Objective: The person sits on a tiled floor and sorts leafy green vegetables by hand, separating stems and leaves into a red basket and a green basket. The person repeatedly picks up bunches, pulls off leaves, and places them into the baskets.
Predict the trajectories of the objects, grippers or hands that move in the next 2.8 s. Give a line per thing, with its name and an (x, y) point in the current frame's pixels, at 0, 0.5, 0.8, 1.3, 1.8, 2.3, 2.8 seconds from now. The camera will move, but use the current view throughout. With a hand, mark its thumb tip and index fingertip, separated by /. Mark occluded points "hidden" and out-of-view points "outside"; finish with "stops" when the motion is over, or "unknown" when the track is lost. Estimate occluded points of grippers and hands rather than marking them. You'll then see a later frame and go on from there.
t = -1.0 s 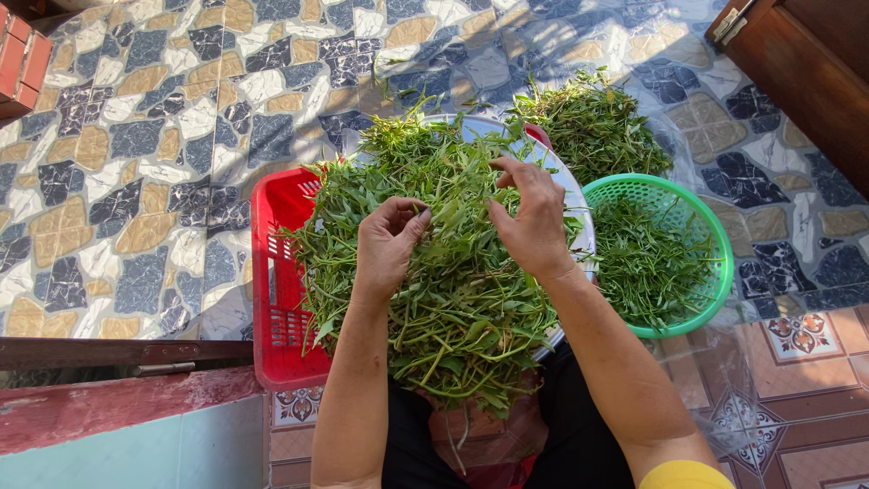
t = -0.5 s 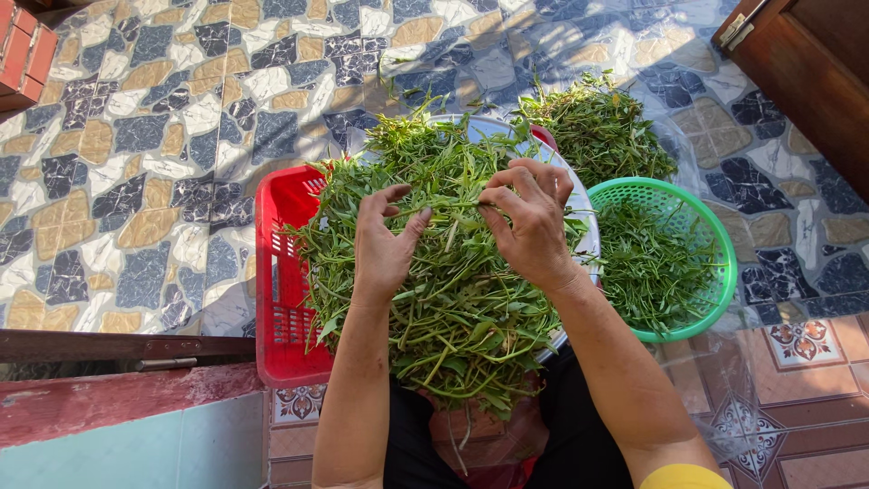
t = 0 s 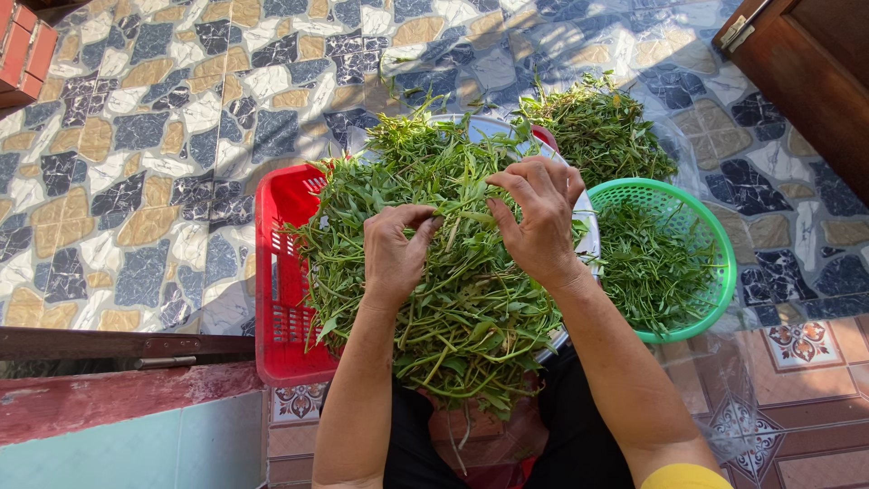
right hand: (488, 200)/(491, 181) (508, 180)/(511, 176) (504, 194)/(508, 183) (500, 193)/(503, 193) (472, 209)/(470, 207) (494, 201)/(498, 195) (492, 204)/(502, 169)

